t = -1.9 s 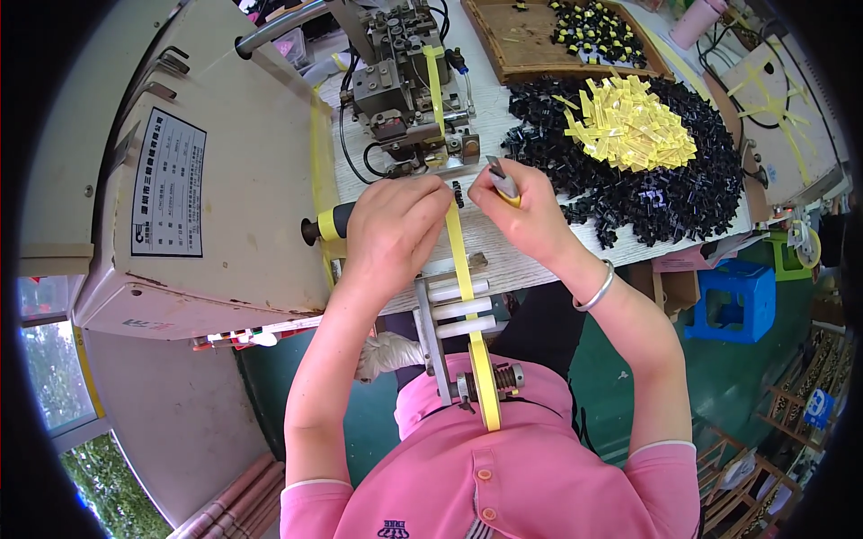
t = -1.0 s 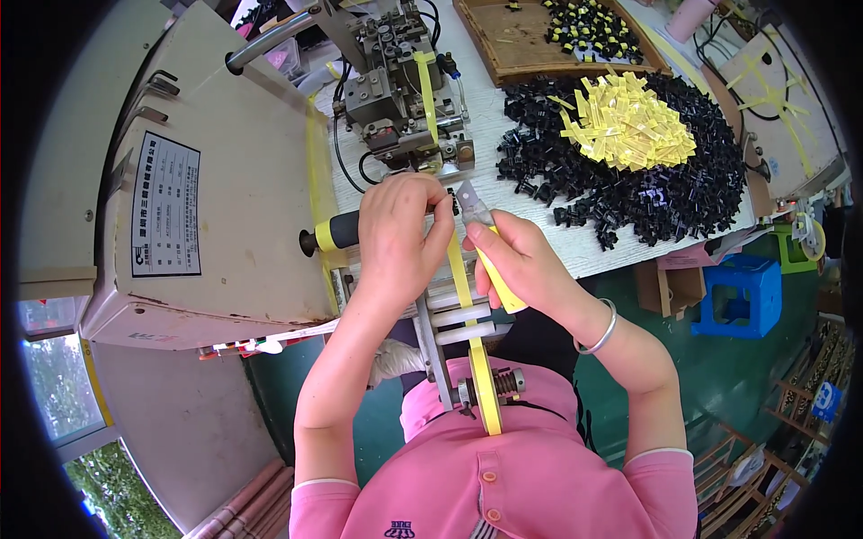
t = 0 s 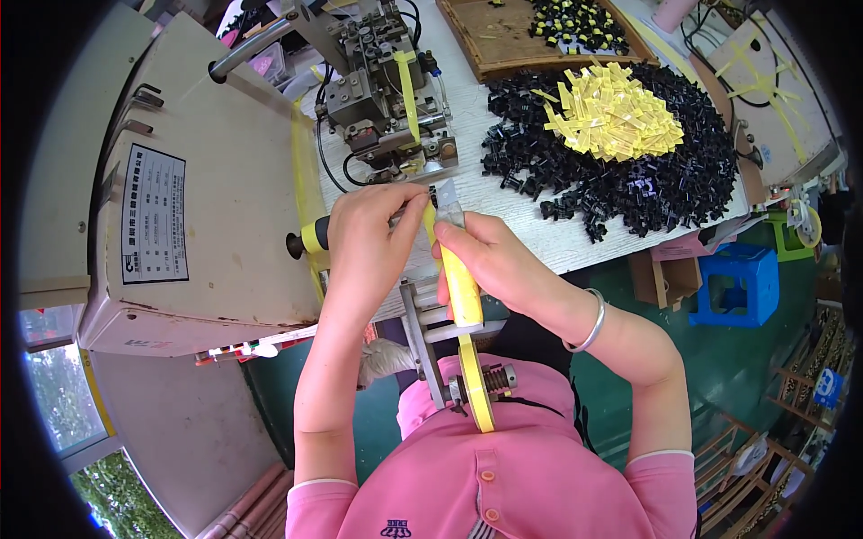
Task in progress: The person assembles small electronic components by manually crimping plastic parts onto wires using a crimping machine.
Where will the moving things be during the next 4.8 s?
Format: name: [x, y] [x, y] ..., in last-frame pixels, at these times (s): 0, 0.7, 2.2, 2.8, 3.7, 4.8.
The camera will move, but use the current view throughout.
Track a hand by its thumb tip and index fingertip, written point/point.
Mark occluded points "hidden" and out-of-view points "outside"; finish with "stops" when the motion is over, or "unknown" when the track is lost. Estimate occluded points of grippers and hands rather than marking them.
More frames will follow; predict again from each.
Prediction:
yellow utility knife: [456, 256] [459, 255] [568, 254] [547, 261] [505, 238] [480, 225]
yellow tape running off a roll: [467, 345] [451, 292] stops
short yellow strip: hidden hidden [512, 244] [474, 255] [464, 242] hidden
left hand: [421, 202]/[418, 198] [412, 204]/[405, 196] [494, 236]/[493, 211] [469, 240]/[476, 236] [400, 199]/[401, 192] [417, 214]/[419, 195]
right hand: [435, 222]/[436, 250] [435, 265]/[461, 253] [552, 262]/[552, 248] [525, 265]/[515, 255] [465, 248]/[464, 247] [445, 231]/[439, 224]

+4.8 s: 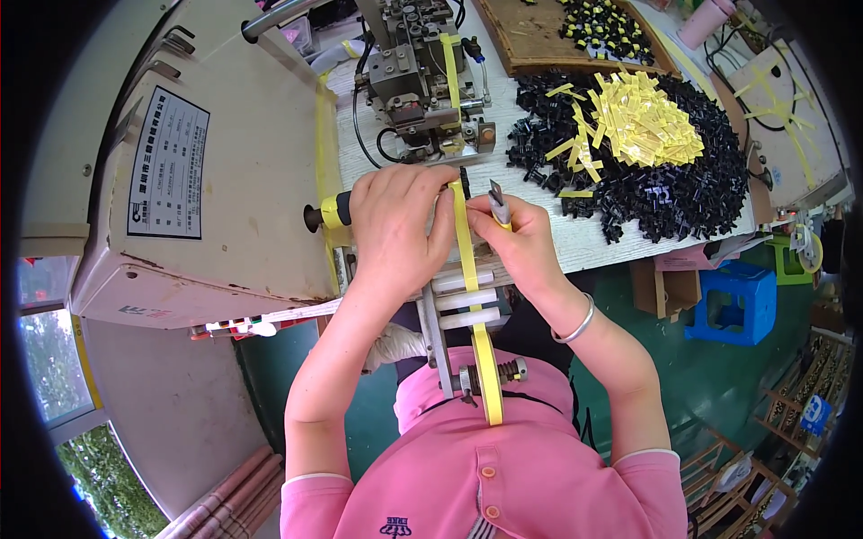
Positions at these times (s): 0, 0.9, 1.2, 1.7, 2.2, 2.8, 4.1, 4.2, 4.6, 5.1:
yellow utility knife: [502, 216] [514, 210] [513, 208] [512, 207] [514, 206] [519, 192] [498, 245] [495, 242] [487, 246] [502, 236]
left hand: [443, 197]/[447, 178] [458, 203]/[448, 176] [454, 198]/[446, 178] [455, 200]/[448, 176] [455, 196]/[447, 176] [451, 191]/[446, 177] [450, 198]/[447, 189] [450, 196]/[445, 190] [451, 192]/[445, 189] [437, 197]/[425, 199]
right hand: [466, 218]/[460, 211] [484, 208]/[480, 204] [482, 205]/[481, 201] [483, 203]/[481, 200] [485, 201]/[482, 198] [493, 190]/[491, 189] [488, 229]/[480, 249] [483, 225]/[475, 248] [471, 225]/[471, 252] [481, 223]/[479, 242]

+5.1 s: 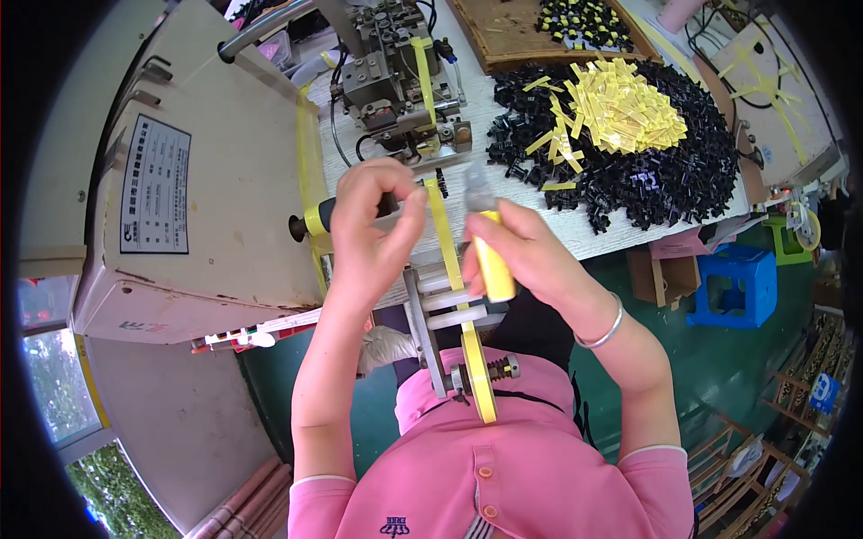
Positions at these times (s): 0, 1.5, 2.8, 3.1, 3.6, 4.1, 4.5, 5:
yellow utility knife: [487, 232] [479, 201] [469, 211] [574, 33] [524, 56] [524, 55] [539, 42] [514, 169]
left hand: [418, 197]/[405, 200] [431, 210]/[428, 171] [406, 200]/[400, 190] [410, 197]/[404, 190] [406, 198]/[403, 191] [407, 199]/[403, 190] [409, 199]/[404, 189] [450, 204]/[448, 174]
right hand: [465, 220]/[464, 239] [507, 209]/[503, 202] [477, 191]/[462, 171] [571, 42]/[561, 19] [538, 60]/[537, 59] [538, 65]/[537, 60] [545, 54]/[547, 49] [467, 179]/[466, 179]

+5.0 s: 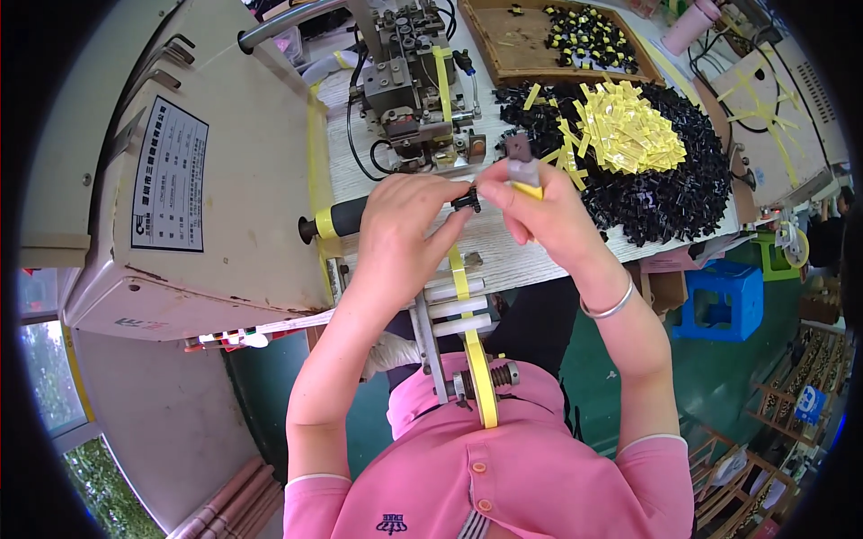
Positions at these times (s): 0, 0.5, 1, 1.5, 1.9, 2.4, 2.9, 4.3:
yellow utility knife: [526, 186] [505, 191] [493, 177] [507, 82] [500, 83] [495, 188] [497, 199] [505, 183]
black plastic bobbin: [467, 201] [459, 193] [450, 196] stops
left hand: [462, 216]/[462, 187] [424, 208]/[417, 191] [443, 205]/[438, 185] [442, 206]/[439, 191] [443, 207]/[439, 192] [441, 206]/[433, 195] [442, 205]/[432, 193] [442, 199]/[434, 194]
right hand: [481, 193]/[479, 193] [460, 194]/[461, 188] [460, 169]/[461, 177] [467, 58]/[458, 64] [462, 86]/[458, 97] [465, 178]/[463, 175] [462, 196]/[460, 201] [473, 186]/[478, 182]

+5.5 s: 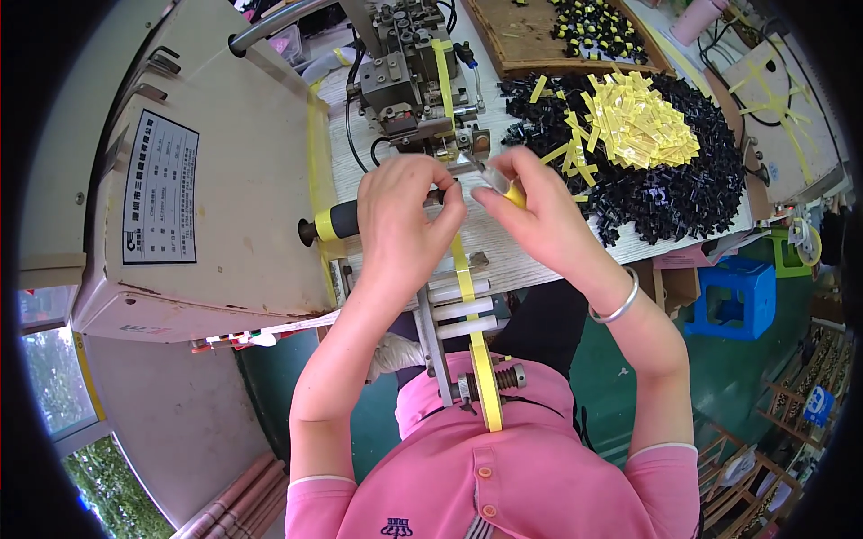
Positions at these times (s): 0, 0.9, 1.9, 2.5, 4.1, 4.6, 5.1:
yellow utility knife: [506, 189] [501, 221] [550, 223] [520, 234] [513, 213] [479, 174] [472, 155]
left hand: [451, 193]/[441, 186] [445, 198]/[437, 196] [429, 252]/[424, 244] [454, 247]/[454, 245] [441, 202]/[439, 193] [439, 220]/[439, 211] [440, 221]/[440, 212]
right hand: [480, 192]/[487, 178] [464, 189]/[476, 224] [508, 220]/[511, 230] [481, 233]/[476, 217] [481, 217]/[486, 211] [457, 184]/[455, 174] [444, 179]/[451, 183]

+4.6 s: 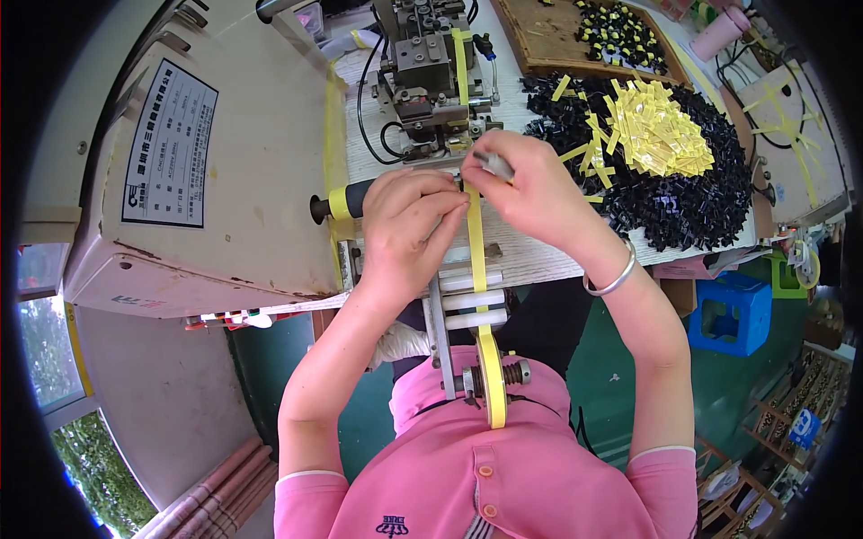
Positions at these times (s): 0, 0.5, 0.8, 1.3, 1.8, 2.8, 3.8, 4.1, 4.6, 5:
yellow utility knife: [499, 166] [493, 147] [480, 174] [502, 164] [516, 190] [527, 173] [526, 183] [529, 176] [503, 231] [495, 238]
left hand: [455, 209]/[457, 199] [455, 210]/[457, 201] [453, 209]/[455, 199] [453, 201]/[453, 194] [459, 200]/[456, 191] [464, 186]/[460, 182] [460, 194]/[461, 182] [470, 188]/[468, 176] [463, 186]/[459, 181] [467, 186]/[458, 178]
right hand: [475, 174]/[474, 164] [463, 169]/[469, 173] [482, 182]/[478, 158] [468, 175]/[468, 176] [472, 190]/[480, 182] [489, 167]/[495, 170] [490, 178]/[498, 181] [506, 173]/[513, 156] [489, 204]/[481, 233] [480, 206]/[476, 237]

